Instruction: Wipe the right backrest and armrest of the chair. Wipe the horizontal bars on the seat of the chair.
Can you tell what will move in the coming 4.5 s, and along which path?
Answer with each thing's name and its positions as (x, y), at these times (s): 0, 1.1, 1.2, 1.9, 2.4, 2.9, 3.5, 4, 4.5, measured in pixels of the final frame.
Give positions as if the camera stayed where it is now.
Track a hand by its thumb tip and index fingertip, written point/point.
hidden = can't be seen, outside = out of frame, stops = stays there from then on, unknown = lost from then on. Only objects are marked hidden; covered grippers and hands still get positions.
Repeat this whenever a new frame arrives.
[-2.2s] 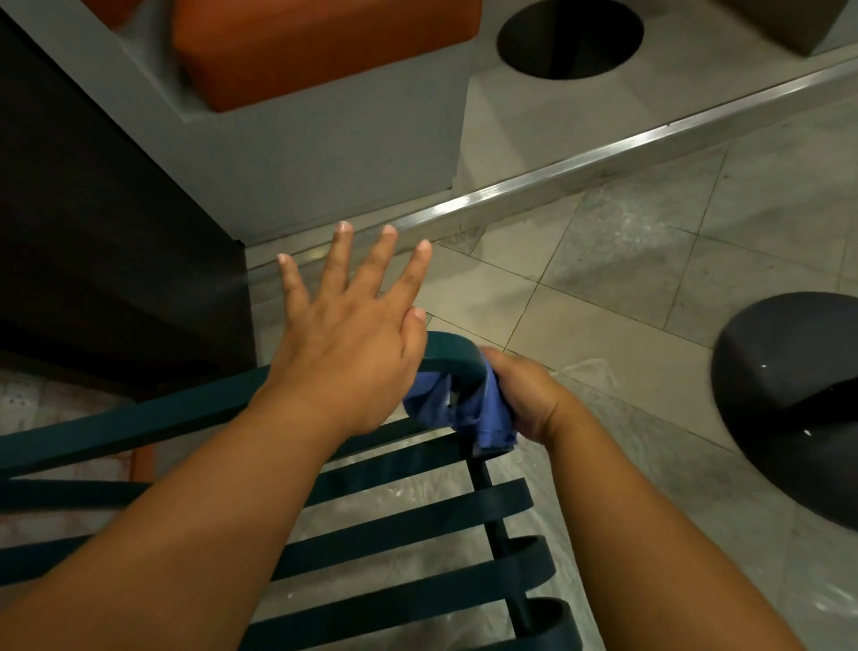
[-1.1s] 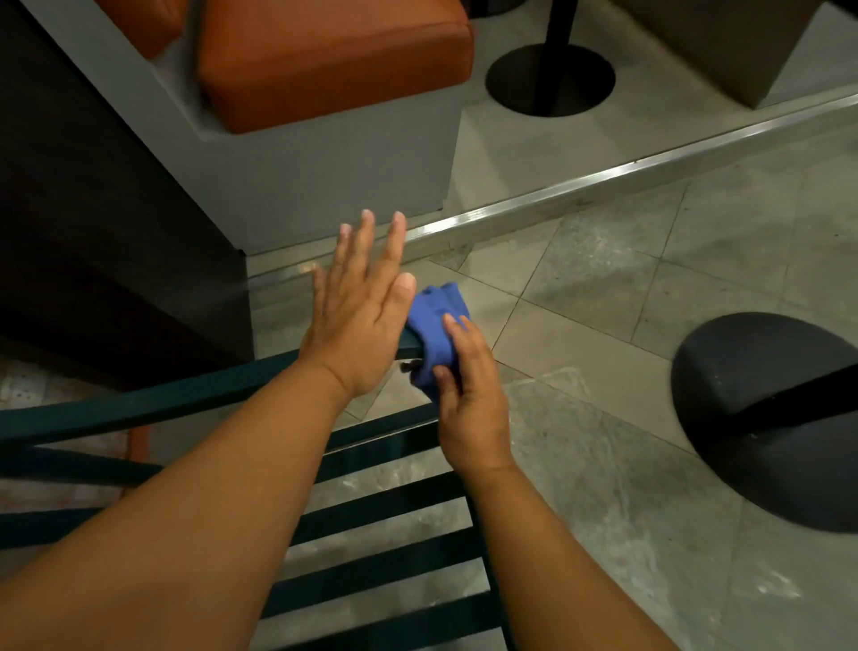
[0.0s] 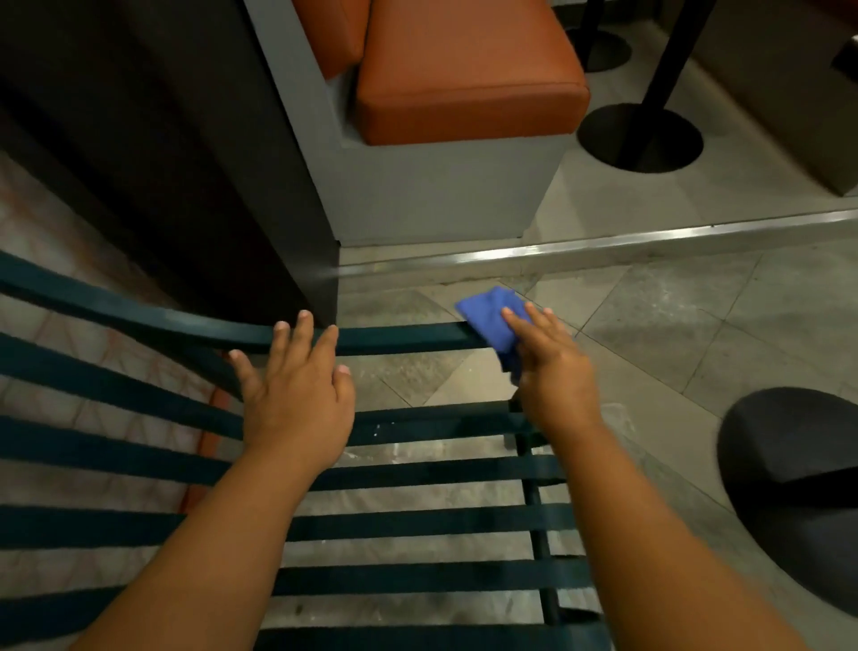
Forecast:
blue cleaning cloth: (497, 322) (294, 338) (267, 336) outside outside outside hidden hidden hidden
left hand: (339, 357)/(327, 314) (44, 337)/(14, 271) (2, 342)/outside outside outside unknown
right hand: (522, 359)/(504, 306) (290, 365)/(262, 304) (262, 360)/(231, 302) outside outside outside unknown

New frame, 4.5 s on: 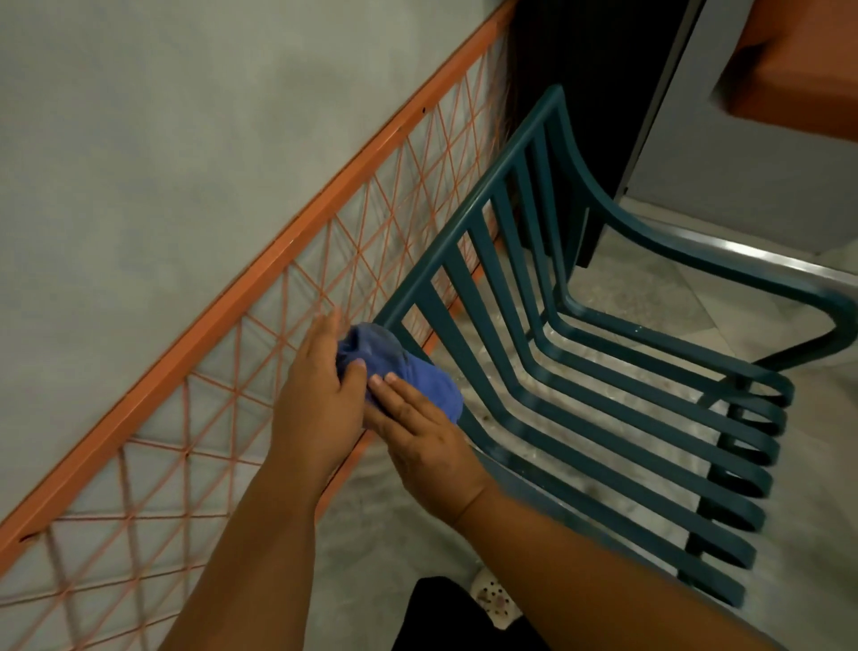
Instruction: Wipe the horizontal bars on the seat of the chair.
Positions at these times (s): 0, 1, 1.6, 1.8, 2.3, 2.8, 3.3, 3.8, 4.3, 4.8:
blue cleaning cloth: (399, 370) (439, 419) (512, 475) (593, 525) (600, 534) (676, 584) (763, 642) outside outside (717, 640)
left hand: (358, 353)/(337, 302) (354, 368)/(344, 339) (444, 453)/(442, 393) (449, 454)/(444, 396) (481, 489)/(500, 439) (598, 529)/(602, 479) (634, 548)/(626, 497) (638, 550)/(627, 500) (645, 556)/(635, 504) (644, 555)/(636, 503)
right hand: (389, 436)/(361, 397) (434, 425)/(424, 413) (502, 499)/(487, 445) (563, 574)/(550, 502) (566, 552)/(545, 493) (637, 594)/(607, 531) (698, 620)/(680, 570) (766, 645)/outside (708, 608)/(702, 610) (743, 615)/(717, 618)

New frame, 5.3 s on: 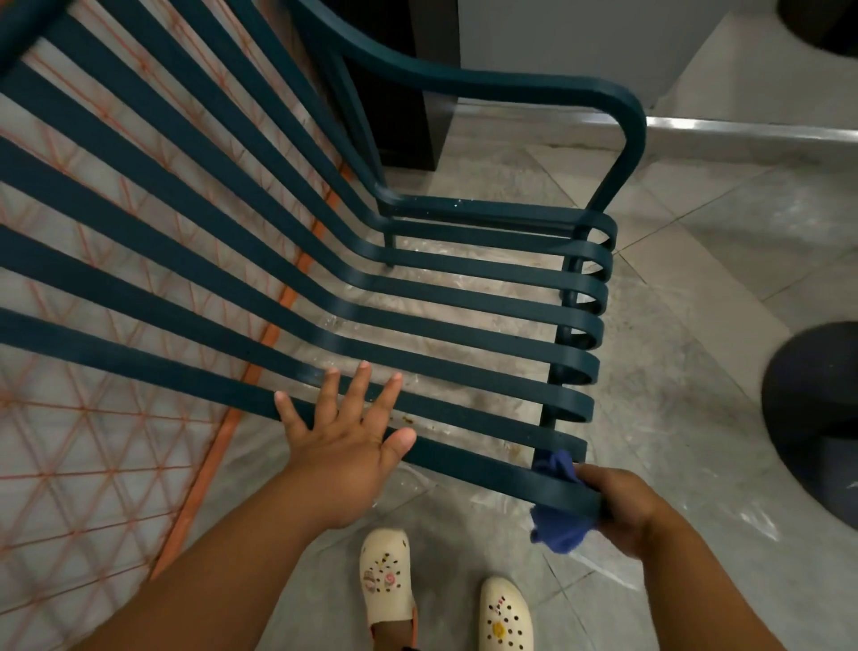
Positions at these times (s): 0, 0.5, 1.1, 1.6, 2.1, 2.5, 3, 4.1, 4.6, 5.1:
blue cleaning cloth: (559, 503) (509, 397) (470, 422) (312, 389) (163, 311) (186, 311) outside (298, 326) (389, 370) (348, 323)
left hand: (406, 424)/(396, 371) (404, 421)/(391, 362) (166, 309)/(159, 232) (128, 303)/(116, 240) (93, 307)/(70, 244) (107, 310)/(82, 251) (74, 280)/(38, 239) (185, 289)/(159, 248) (196, 298)/(175, 273) (248, 302)/(238, 252)
right hand: (571, 471)/(554, 485) (513, 421)/(499, 372) (443, 397)/(454, 420) (301, 392)/(304, 361) (156, 322)/(159, 278) (182, 325)/(176, 293) (2, 248)/outside (295, 331)/(293, 315) (369, 339)/(379, 350) (353, 312)/(360, 275)

